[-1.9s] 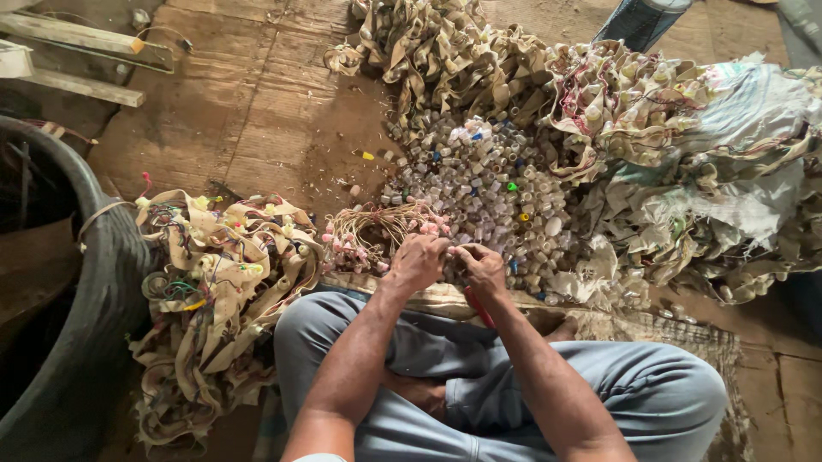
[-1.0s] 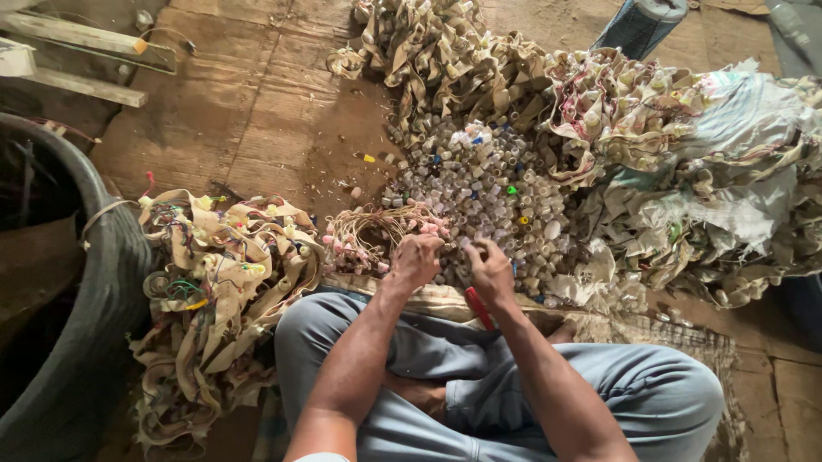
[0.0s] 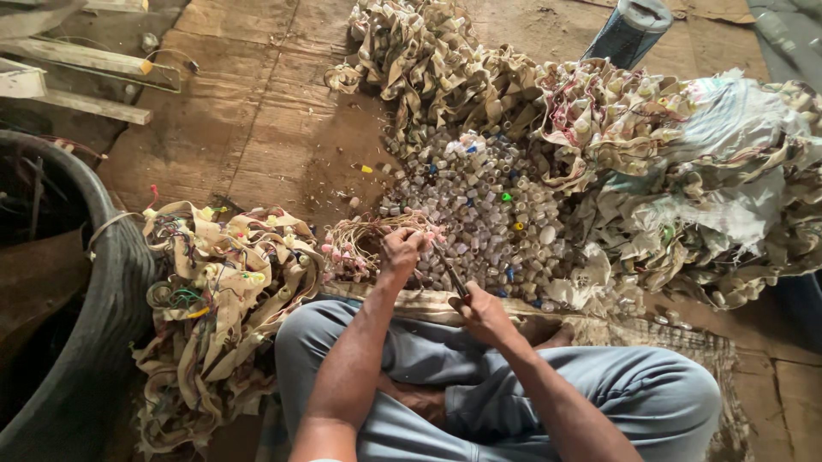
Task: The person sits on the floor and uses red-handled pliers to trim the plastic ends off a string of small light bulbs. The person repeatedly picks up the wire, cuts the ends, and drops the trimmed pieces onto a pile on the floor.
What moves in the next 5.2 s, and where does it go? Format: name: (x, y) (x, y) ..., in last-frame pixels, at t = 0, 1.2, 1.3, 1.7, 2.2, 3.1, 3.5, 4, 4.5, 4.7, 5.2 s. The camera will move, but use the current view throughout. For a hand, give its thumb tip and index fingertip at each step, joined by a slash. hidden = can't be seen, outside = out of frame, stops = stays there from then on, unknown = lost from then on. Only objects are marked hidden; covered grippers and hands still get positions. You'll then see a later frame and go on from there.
red-handled pliers: (456, 281) (460, 276) (458, 266) (473, 278) (486, 302) hidden hidden (474, 298) stops
left hand: (420, 235)/(424, 242) (426, 241)/(428, 238) (429, 241)/(430, 239) (406, 221)/(407, 216) (400, 262)/(402, 259) (413, 257)/(423, 247) (413, 257)/(429, 245) (417, 257)/(426, 252) (412, 257)/(424, 246) (422, 258)/(431, 246) (434, 258)/(441, 242)
right hand: (455, 302)/(464, 298) (457, 287)/(465, 292) (451, 283)/(457, 298) (468, 286)/(471, 294) (473, 286)/(487, 275) (439, 243)/(430, 251) (435, 262)/(434, 244) (439, 253)/(435, 260) (445, 252)/(441, 255) (442, 255)/(438, 251) (439, 251)/(435, 251)

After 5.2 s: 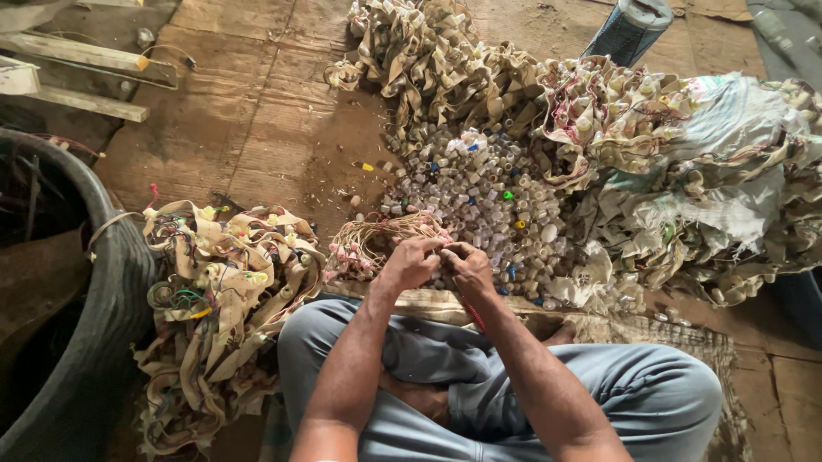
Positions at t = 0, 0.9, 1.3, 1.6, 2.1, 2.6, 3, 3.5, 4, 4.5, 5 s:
red-handled pliers: (473, 311) (465, 284) (476, 278) (458, 282) (457, 281) (456, 276) (449, 270) (496, 281) (479, 281) (476, 305) (457, 298)
string of lights with pink sockets: (387, 245) (388, 244) (384, 248) (384, 246) (383, 247) (383, 247) (385, 245) (396, 261) (386, 243) (424, 208) (406, 232)
left hand: (439, 257)/(446, 241) (424, 242)/(427, 243) (421, 238)/(424, 238) (419, 240)/(426, 240) (418, 248)/(429, 241) (418, 250)/(428, 243) (428, 246)/(427, 250) (425, 250)/(424, 252) (384, 227)/(394, 213) (388, 203)/(387, 195) (369, 211)/(380, 209)
right hand: (444, 250)/(440, 250) (472, 309)/(478, 312) (477, 300)/(484, 308) (455, 304)/(463, 307) (456, 301)/(466, 302) (447, 300)/(467, 297) (440, 288)/(448, 300) (487, 248)/(483, 266) (474, 290)/(472, 292) (466, 298)/(472, 304) (482, 285)/(478, 272)

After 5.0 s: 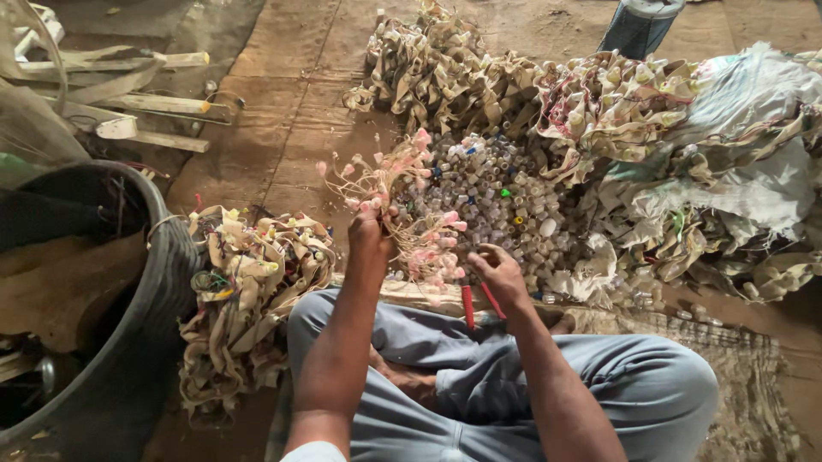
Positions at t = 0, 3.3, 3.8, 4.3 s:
string of lights with pink sockets: (401, 212) outside outside hidden
left hand: (373, 197)/(381, 195) outside outside (380, 202)/(376, 192)
right hand: (472, 257)/(475, 248) (415, 248)/(415, 232) (459, 248)/(453, 232) (479, 242)/(474, 220)

